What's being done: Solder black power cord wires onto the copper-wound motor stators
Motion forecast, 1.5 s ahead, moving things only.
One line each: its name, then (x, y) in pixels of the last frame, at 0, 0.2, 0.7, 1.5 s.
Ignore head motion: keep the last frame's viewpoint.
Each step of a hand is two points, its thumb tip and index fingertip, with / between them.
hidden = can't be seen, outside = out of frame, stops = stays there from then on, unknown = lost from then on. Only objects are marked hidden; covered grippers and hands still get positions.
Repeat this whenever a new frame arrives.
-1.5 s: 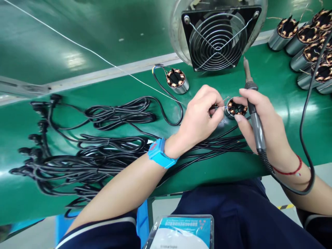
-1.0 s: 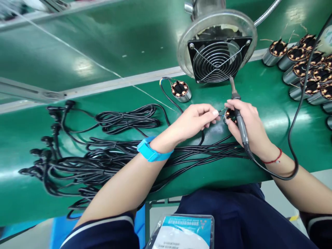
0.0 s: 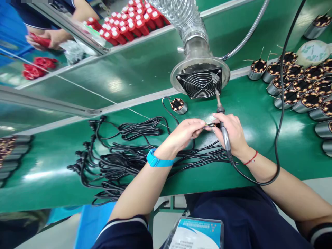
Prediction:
gray soldering iron: (224, 128) (227, 127) (242, 124) (238, 110)
copper-wound motor stator: (216, 126) (219, 125) (193, 106) (197, 37)
copper-wound motor stator: (179, 106) (179, 106) (187, 94) (189, 30)
bundled black power cord: (141, 129) (141, 126) (148, 118) (157, 104)
left hand: (172, 122)/(172, 128) (182, 130)/(177, 137) (148, 110)/(144, 102) (133, 65)/(131, 63)
right hand: (178, 125)/(174, 115) (182, 122)/(177, 112) (190, 127)/(190, 111) (198, 124)/(200, 113)

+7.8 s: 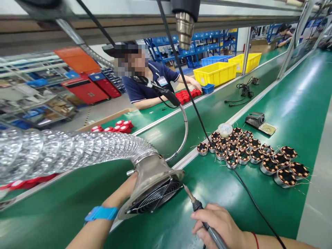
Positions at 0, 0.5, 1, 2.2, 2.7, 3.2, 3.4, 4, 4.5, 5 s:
gray soldering iron: (209, 225) (224, 223) (228, 198) (228, 169) (208, 175) (190, 179) (201, 191) (195, 195) (195, 189) (199, 188)
copper-wound motor stator: (148, 170) (132, 193) (185, 227) (178, 180) stops
copper-wound motor stator: hidden hidden hidden (214, 157) (196, 170) (178, 183) (181, 186) (181, 197) (182, 193) (187, 194)
thin silver solder wire: hidden hidden hidden (106, 190) hidden outside hidden hidden outside outside
right hand: (161, 231)/(154, 217) (168, 223)/(160, 213) (192, 203)/(188, 187) (201, 197)/(195, 184) unknown

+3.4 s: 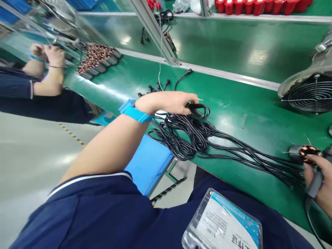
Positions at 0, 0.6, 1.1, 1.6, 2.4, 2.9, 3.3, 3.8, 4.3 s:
gray soldering iron: (317, 180) (327, 177) outside outside outside outside (327, 182) (324, 180) (318, 177)
copper-wound motor stator: (306, 154) (308, 158) (317, 159) (320, 165) (323, 169) (311, 171) (296, 172) (293, 171) (288, 170)
bundled black power cord: (192, 113) (178, 121) (199, 107) (194, 111) (193, 115) (194, 114) (195, 114) stops
thin silver solder wire: (160, 62) (158, 61) (233, 120) (232, 90) (250, 81) stops
left hand: (153, 110)/(161, 104) (141, 120)/(146, 115) (184, 114)/(188, 107) (195, 134)/(193, 135) (229, 161)/(227, 160) (245, 146)/(246, 150) (246, 137)/(237, 141) (251, 131)/(249, 134) (263, 134)/(254, 141)
right hand: (267, 165)/(266, 157) (266, 162)/(266, 153) (265, 152)/(265, 141) (272, 151)/(270, 139) (270, 154)/(273, 141) (255, 152)/(269, 136) (244, 153)/(256, 138) (244, 154)/(253, 139) (243, 156)/(249, 139)

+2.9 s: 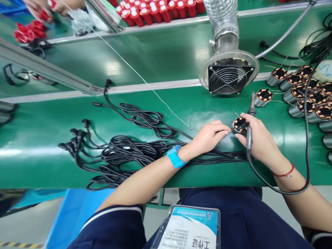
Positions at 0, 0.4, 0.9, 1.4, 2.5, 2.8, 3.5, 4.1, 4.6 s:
gray soldering iron: (250, 130) (244, 131) (243, 131) (240, 131) (262, 133) (260, 132) (272, 143) (257, 145) (255, 143)
copper-wound motor stator: (240, 126) (233, 131) (233, 131) (231, 132) (238, 128) stops
left hand: (192, 130)/(195, 133) (188, 122)/(185, 129) (191, 115)/(192, 118) (197, 115)/(193, 124) (193, 118)/(190, 133) (199, 130)/(191, 140) (188, 123)/(189, 126) stops
right hand: (201, 131)/(203, 114) (194, 136)/(197, 120) (195, 137)/(195, 121) (195, 138)/(192, 123) (202, 130)/(214, 112) (200, 133)/(212, 113) (223, 135)/(226, 124) (218, 139)/(217, 131) (220, 139)/(220, 131)

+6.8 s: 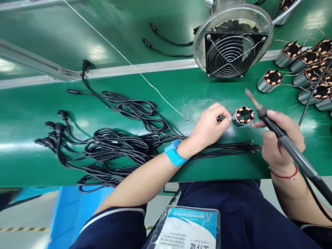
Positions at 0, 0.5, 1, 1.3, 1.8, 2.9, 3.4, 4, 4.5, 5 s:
gray soldering iron: (283, 138) (274, 152) (269, 152) (269, 152) (269, 152) (253, 119) (252, 123) (260, 125) (266, 124) (261, 117)
copper-wound motor stator: (244, 116) (244, 116) (244, 116) (244, 116) (244, 116) (237, 118) (235, 119) (247, 118) (249, 118) (243, 112)
bundled black power cord: (133, 109) (132, 107) (132, 110) (132, 109) (131, 109) (132, 109) (132, 112) (134, 110) (134, 110) (127, 103)
left hand: (190, 117)/(192, 121) (189, 116)/(192, 122) (188, 116)/(192, 120) (189, 116)/(192, 121) (188, 116)/(192, 120) (189, 116)/(192, 118) (190, 112)/(192, 117) (195, 119)/(201, 116) (198, 121)/(203, 115) (189, 115)/(194, 118)
right hand: (224, 130)/(233, 110) (221, 141)/(220, 134) (218, 142)/(218, 133) (220, 142)/(220, 132) (218, 140)/(219, 132) (207, 117)/(209, 97) (206, 115)/(210, 98) (201, 118)/(210, 99) (204, 117)/(214, 96) (204, 120)/(211, 98)

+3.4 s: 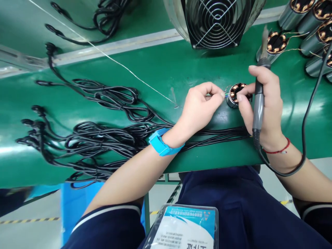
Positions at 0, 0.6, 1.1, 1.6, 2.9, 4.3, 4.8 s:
gray soldering iron: (259, 97) (271, 97) (280, 94) (272, 86) (271, 140) (283, 139) (282, 136)
copper-wound motor stator: (238, 95) (252, 91) (256, 91) (248, 84) (234, 93) stops
bundled black power cord: (112, 96) (112, 92) (114, 93) (105, 86) (109, 95) stops
left hand: (183, 93)/(186, 99) (188, 100)/(197, 96) (193, 102)/(199, 95) (182, 96)/(188, 100) (180, 95)/(184, 101) stops
right hand: (201, 95)/(206, 69) (196, 99)/(205, 69) (200, 96)/(210, 65) (200, 101)/(207, 69) (212, 133)/(217, 121) (218, 130)/(230, 111) (218, 128)/(228, 109)

